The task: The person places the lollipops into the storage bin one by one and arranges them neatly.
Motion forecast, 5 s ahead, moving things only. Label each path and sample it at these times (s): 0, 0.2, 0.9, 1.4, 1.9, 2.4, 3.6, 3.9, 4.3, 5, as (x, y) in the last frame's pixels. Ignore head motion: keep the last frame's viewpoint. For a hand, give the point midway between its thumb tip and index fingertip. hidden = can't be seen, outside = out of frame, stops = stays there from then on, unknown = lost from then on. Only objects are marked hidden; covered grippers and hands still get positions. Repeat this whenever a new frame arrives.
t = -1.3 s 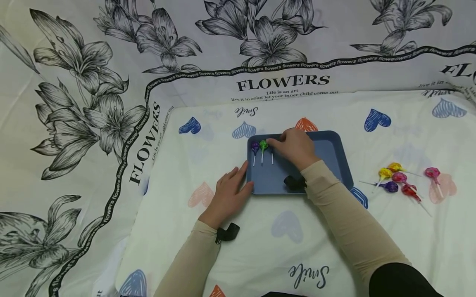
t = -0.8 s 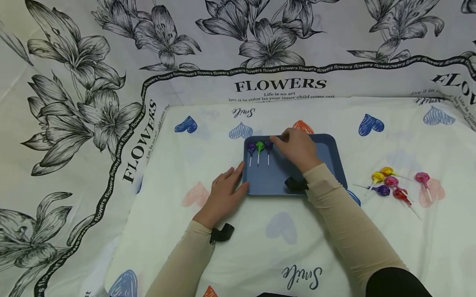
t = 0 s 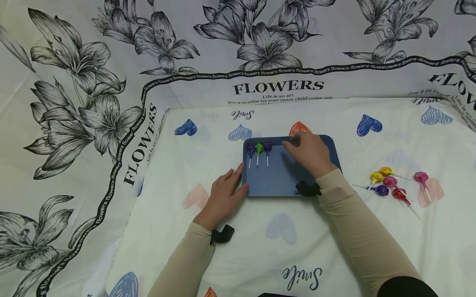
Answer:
right hand: (283, 142) (287, 141) (299, 143) (310, 144) (317, 148) (324, 151) (361, 168) (365, 173) (370, 175) (372, 175)

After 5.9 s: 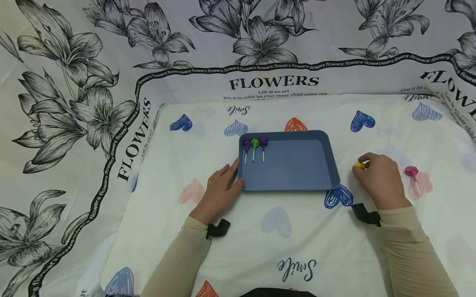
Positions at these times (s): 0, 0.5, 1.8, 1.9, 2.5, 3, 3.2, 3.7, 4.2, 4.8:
yellow lollipop: (360, 166) (355, 159) (331, 143) (329, 143) (303, 139) (292, 140) (286, 140) (274, 140) (270, 139) (270, 141)
right hand: (356, 166) (351, 159) (327, 142) (325, 141) (299, 138) (288, 138) (282, 138) (271, 138) (268, 139) (267, 140)

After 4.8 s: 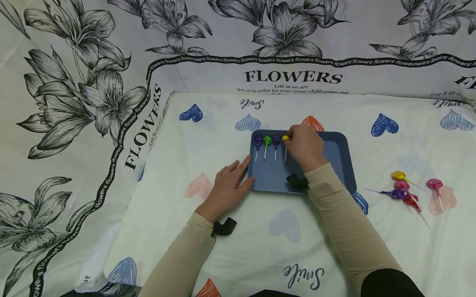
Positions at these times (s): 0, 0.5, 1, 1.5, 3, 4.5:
right hand: (283, 139) (281, 142) (281, 142) (289, 141) (323, 145) (386, 153)

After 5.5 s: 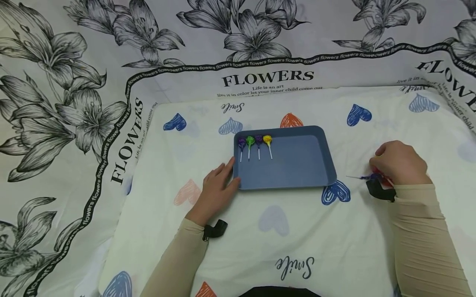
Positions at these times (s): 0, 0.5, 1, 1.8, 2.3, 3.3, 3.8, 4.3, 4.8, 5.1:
yellow lollipop: hidden hidden (363, 146) (344, 139) (328, 142) (302, 139) (288, 136) (278, 136) (276, 137) (274, 138)
right hand: (376, 164) (374, 157) (360, 145) (340, 139) (325, 139) (298, 138) (284, 136) (274, 136) (271, 138) (270, 141)

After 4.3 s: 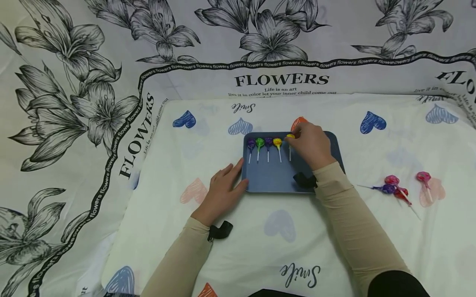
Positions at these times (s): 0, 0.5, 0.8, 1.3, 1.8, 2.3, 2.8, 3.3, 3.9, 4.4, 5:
right hand: (285, 139) (283, 141) (282, 144) (282, 145) (282, 147) (283, 148) (289, 147) (299, 144) (312, 146) (332, 145) (356, 147)

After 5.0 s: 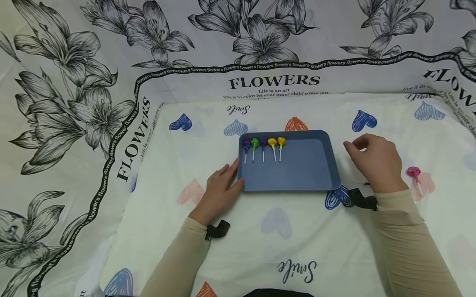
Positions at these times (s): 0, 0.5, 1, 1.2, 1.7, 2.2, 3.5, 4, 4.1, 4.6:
pink lollipop: hidden hidden hidden hidden hidden (383, 174) (384, 160) (375, 156) (370, 155) (356, 153)
right hand: (346, 145) (360, 151) (370, 160) (372, 162) (382, 171) (382, 176) (381, 161) (371, 154) (368, 153) (354, 148)

